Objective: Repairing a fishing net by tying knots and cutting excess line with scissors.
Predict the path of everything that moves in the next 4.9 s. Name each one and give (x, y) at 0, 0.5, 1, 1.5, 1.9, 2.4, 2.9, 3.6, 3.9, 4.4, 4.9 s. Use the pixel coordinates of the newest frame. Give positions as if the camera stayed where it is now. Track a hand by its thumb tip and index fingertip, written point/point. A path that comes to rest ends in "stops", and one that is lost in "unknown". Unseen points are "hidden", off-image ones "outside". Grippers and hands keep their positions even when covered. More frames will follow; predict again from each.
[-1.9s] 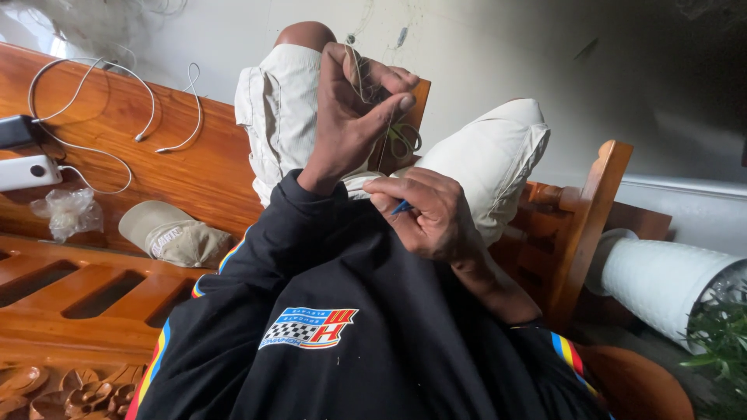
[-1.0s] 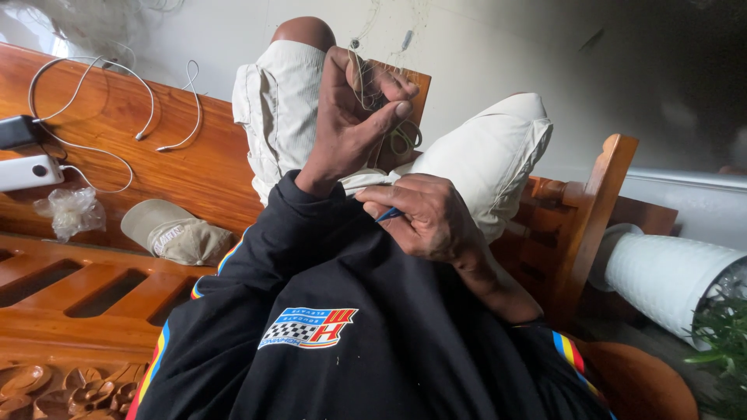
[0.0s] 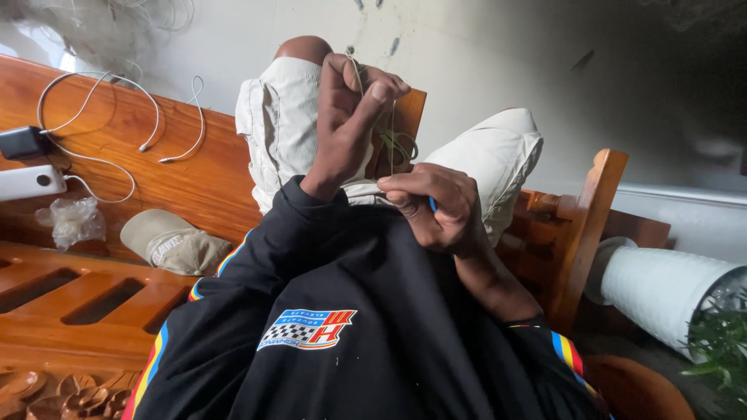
blue netting needle: (433, 204) (448, 89) (429, 71) (421, 73) (400, 60) (497, 30) (439, 40) (419, 55) (422, 51) (473, 122) (433, 169)
fishing net with small weights: (362, 50) (354, 45) (356, 36) (376, 32) (388, 37) (369, 45) (362, 48) (366, 45) (368, 43) (371, 45) (380, 57)
left hand: (383, 88)/(357, 86) (365, 77)/(343, 77) (365, 66)/(346, 68) (385, 65)/(367, 67) (400, 68)/(378, 77) (410, 82)/(362, 80) (394, 82)/(356, 86) (396, 76)/(361, 82) (393, 75)/(361, 80) (391, 76)/(364, 81) (391, 96)/(367, 94)
right hand: (391, 191)/(383, 180) (461, 87)/(434, 60) (435, 70)/(424, 62) (429, 70)/(431, 49) (403, 69)/(403, 56) (502, 43)/(511, 16) (445, 50)/(443, 36) (406, 61)/(411, 57) (407, 55)/(415, 48) (456, 94)/(458, 104) (400, 144)/(392, 142)

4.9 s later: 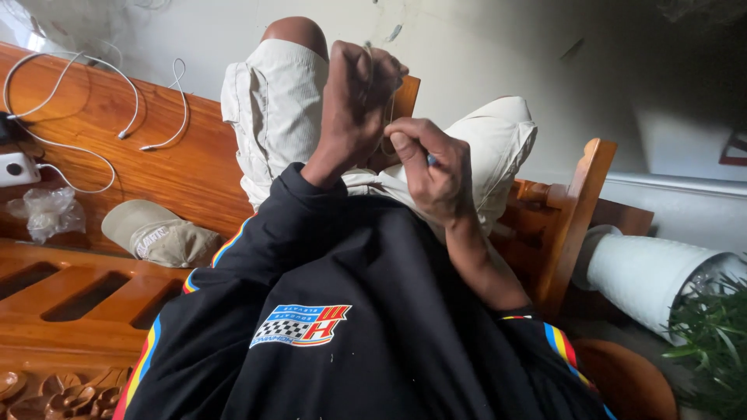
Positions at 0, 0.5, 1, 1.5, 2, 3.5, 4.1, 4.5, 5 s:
blue netting needle: (431, 160) (426, 156) (431, 99) (419, 65) (428, 62) (323, 253) (348, 244) (381, 195) (425, 129)
fishing net with small weights: (377, 41) (384, 29) (354, 25) (351, 21) (356, 18) outside outside outside (333, 4)
left hand: (387, 83)/(363, 81) (381, 68)/(380, 46) (350, 53)/(354, 55) (351, 53)/(360, 57) (356, 54)/(365, 59) (343, 39)/(309, 55) (378, 66)/(345, 57) (371, 71)/(336, 60) (375, 93)/(346, 79)
right hand: (397, 134)/(389, 131) (393, 138)/(391, 127) (442, 101)/(430, 79) (407, 57)/(411, 61) (416, 53)/(419, 58) (321, 256)/(314, 243) (346, 245)/(344, 234) (399, 193)/(392, 181) (420, 162)/(409, 156)

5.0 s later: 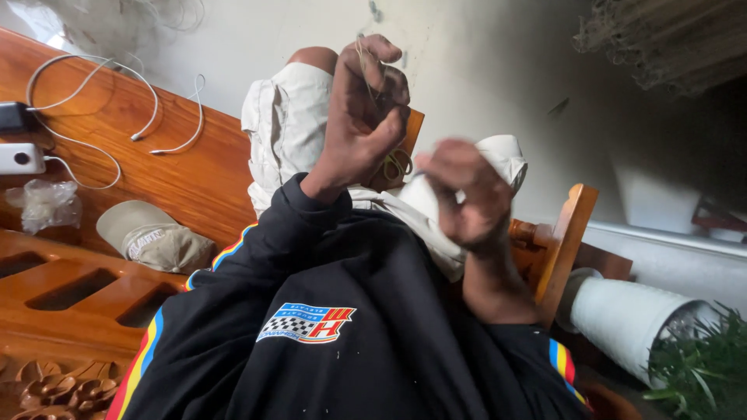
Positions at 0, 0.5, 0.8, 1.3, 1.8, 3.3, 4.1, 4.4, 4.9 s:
blue netting needle: (441, 141) (485, 85) (468, 81) (410, 184) (410, 181) (521, 289) (573, 239) (527, 215) (560, 207)
fishing net with small weights: (373, 33) (382, 45) (381, 48) (391, 65) (394, 65) (375, 65) stops
left hand: (398, 109)/(377, 93) (398, 120)/(387, 100) (406, 120)/(394, 102) (395, 125)/(392, 121) (400, 128)/(387, 116) (390, 122)/(371, 110) (388, 109)/(370, 102) (384, 101)/(366, 93) (390, 108)/(371, 102)
right hand: (432, 171)/(425, 163) (478, 81)/(439, 85) (475, 83)/(430, 95) (424, 172)/(413, 166) (411, 175)/(404, 167) (509, 291)/(515, 269) (554, 237)/(561, 224) (520, 221)/(521, 206) (543, 206)/(536, 194)

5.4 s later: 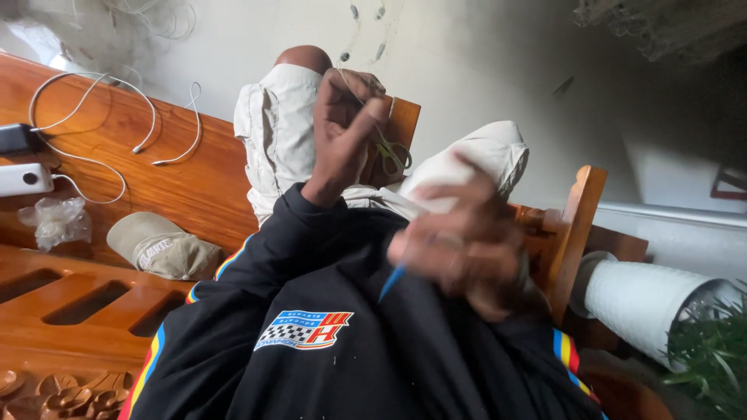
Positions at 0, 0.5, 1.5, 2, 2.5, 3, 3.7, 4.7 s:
blue netting needle: (399, 271) (389, 90) (507, 96) (414, 191) (415, 92) (388, 86) (393, 86) (393, 47)
fishing net with small weights: (361, 54) (348, 53) (356, 51) (366, 55) (349, 47) (355, 40) (385, 17) (356, 20)
left hand: (381, 105)/(362, 99) (345, 80)/(336, 93) (347, 77)/(351, 90) (385, 88)/(363, 92) (347, 82)/(342, 76) (353, 81)/(355, 76) (384, 52)/(390, 55) (352, 45)/(345, 57)
right hand: (454, 269)/(396, 256) (395, 91)/(397, 80) (505, 106)/(516, 83) (410, 201)/(398, 217) (424, 88)/(415, 87) (394, 82)/(393, 80) (380, 86)/(378, 87) (396, 48)/(386, 40)

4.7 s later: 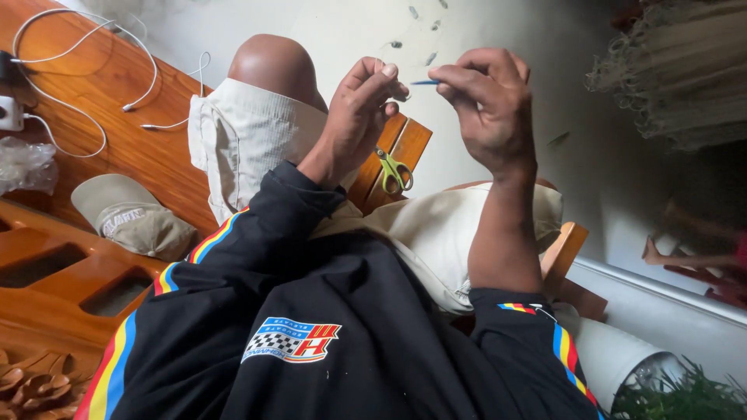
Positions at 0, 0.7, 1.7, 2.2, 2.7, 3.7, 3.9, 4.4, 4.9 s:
blue netting needle: (437, 83) (471, 73) (426, 85) (525, 69) (445, 102) (475, 74) (471, 74) (466, 78) (464, 85)
fishing net with small weights: (405, 47) (398, 51) (406, 54) (405, 58) (403, 60) (412, 54) (412, 54) (416, 55) (406, 69)
left hand: (395, 69)/(384, 78) (410, 115)/(386, 89) (401, 73)/(393, 83) (409, 100)/(389, 93) (405, 96)/(386, 89) (405, 70)/(400, 68) (407, 70)/(401, 67) (407, 64)/(401, 63) (401, 97)/(396, 95)
right hand: (439, 83)/(432, 74) (475, 81)/(471, 67) (431, 89)/(433, 62) (519, 79)/(508, 71) (419, 104)/(427, 116) (470, 49)/(454, 63) (470, 41)/(457, 58) (471, 39)/(464, 66) (445, 79)/(434, 98)

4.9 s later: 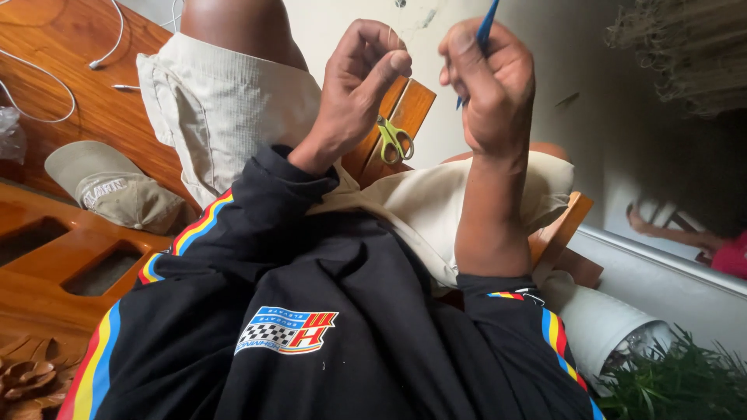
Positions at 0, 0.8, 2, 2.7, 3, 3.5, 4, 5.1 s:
blue netting needle: (481, 41) (460, 101) (507, 176) (444, 195) (397, 251) (342, 232) (469, 109) (434, 103)
fishing net with small weights: (411, 19) (400, 26) (401, 17) (382, 12) (393, 21) (399, 21) (403, 28) (444, 40)
left hand: (404, 55)/(397, 53) (384, 66)/(379, 65) (402, 69)/(404, 47) (382, 78)/(366, 58) (405, 85)/(383, 73) (411, 78)/(380, 74) (399, 92)/(383, 77) (417, 91)/(433, 88)
right hand: (459, 33)/(443, 56) (433, 95)/(425, 106) (511, 176)/(501, 155) (445, 199)/(432, 183) (398, 239)/(382, 232) (357, 218)/(336, 212) (454, 98)/(453, 86) (431, 98)/(433, 96)

